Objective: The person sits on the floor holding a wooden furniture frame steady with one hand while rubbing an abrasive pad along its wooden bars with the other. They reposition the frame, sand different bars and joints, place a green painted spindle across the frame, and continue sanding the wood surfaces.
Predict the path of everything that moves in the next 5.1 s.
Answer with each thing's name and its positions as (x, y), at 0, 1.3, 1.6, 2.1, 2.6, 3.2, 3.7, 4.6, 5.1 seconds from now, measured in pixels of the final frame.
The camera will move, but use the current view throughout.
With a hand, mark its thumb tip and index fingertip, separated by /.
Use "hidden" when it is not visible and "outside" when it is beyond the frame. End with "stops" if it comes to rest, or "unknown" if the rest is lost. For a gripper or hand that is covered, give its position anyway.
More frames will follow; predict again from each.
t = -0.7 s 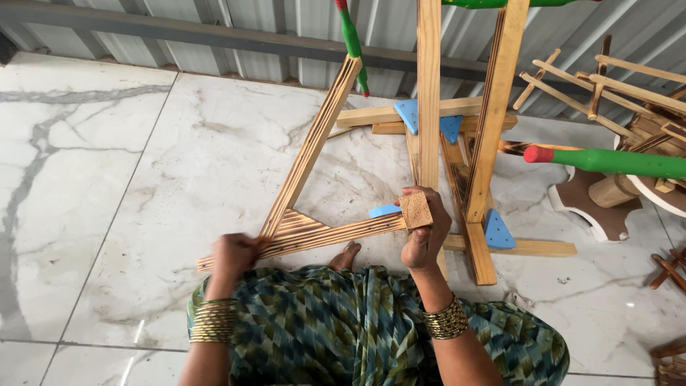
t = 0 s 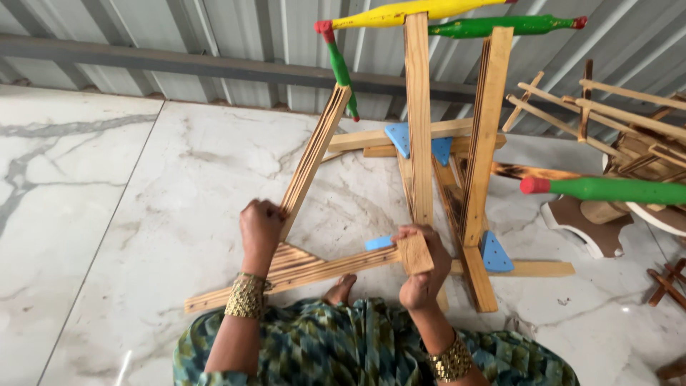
wooden walker frame with green handle: (316, 272) (339, 265) (302, 278) (339, 279) (347, 282) (330, 281) (345, 282) (351, 275) (361, 316)
small brown abrasive pad: (281, 213) (305, 250) (400, 233) (422, 261) (419, 254) (390, 270) (412, 269) (410, 265) (463, 290)
left hand: (277, 205)/(282, 204) (302, 250)/(302, 249) (380, 261)/(381, 249) (408, 239)/(422, 213) (401, 236)/(430, 213) (396, 223)/(416, 239) (406, 253)/(415, 228) (327, 264)/(313, 244) (235, 323)/(253, 282)
right hand: (425, 277)/(408, 230) (419, 274)/(402, 223) (404, 285)/(406, 260) (438, 263)/(428, 250) (428, 262)/(424, 245) (399, 277)/(404, 276) (425, 266)/(427, 263) (407, 259)/(403, 249) (466, 278)/(461, 267)

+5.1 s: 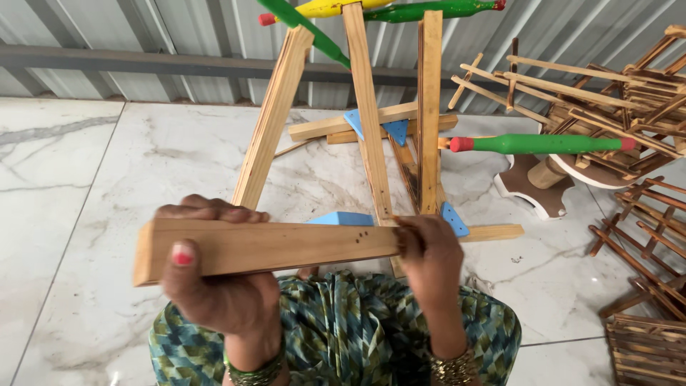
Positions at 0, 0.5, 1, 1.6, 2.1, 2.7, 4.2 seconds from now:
wooden walker frame with green handle: (295, 244) (276, 231) (264, 212) (258, 207) (272, 212) (270, 233) (282, 193)
small brown abrasive pad: (405, 239) (305, 239) (371, 220) (399, 232) (299, 266) hidden hidden
left hand: (177, 245)/(198, 223) (136, 221)/(155, 201) (63, 201)/(119, 173) (34, 195)/(103, 168) (84, 172)/(143, 154) (31, 230)/(89, 203) (186, 237)/(198, 238)
right hand: (407, 229)/(402, 219) (329, 248)/(320, 233) (374, 228)/(374, 221) (392, 237)/(386, 232) (309, 255)/(313, 246) (430, 229)/(415, 219) (398, 221)/(392, 217)

